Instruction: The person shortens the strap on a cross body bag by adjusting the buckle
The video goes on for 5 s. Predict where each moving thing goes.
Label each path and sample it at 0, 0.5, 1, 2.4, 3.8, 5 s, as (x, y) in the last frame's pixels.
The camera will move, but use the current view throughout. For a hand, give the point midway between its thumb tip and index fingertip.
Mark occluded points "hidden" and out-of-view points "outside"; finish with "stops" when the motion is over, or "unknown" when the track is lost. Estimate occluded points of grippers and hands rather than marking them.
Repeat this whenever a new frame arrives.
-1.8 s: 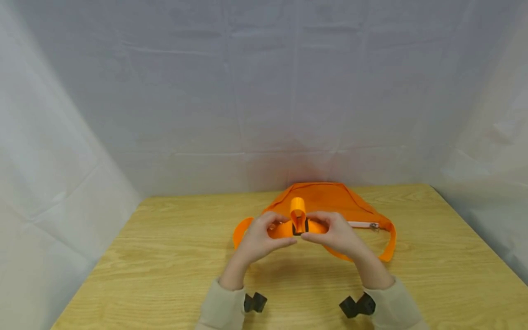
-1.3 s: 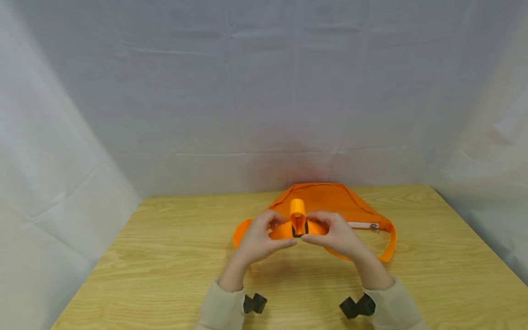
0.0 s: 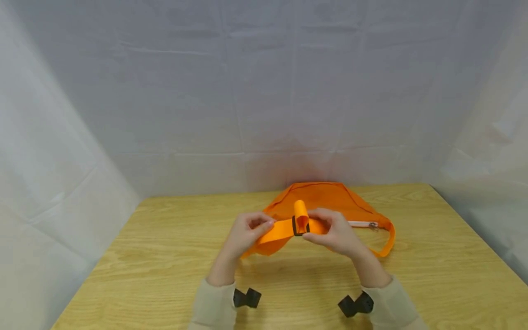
left hand: (268, 222) (262, 220) (258, 220) (268, 225) (255, 220) (288, 229)

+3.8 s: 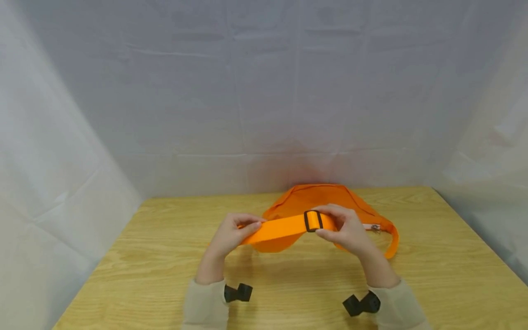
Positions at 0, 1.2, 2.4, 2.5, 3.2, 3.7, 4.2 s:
left hand: (257, 222) (291, 231) (293, 236) (293, 237) (297, 241) (292, 235) (292, 235)
right hand: (304, 219) (290, 231) (303, 228) (303, 228) (302, 233) (303, 227) (304, 228)

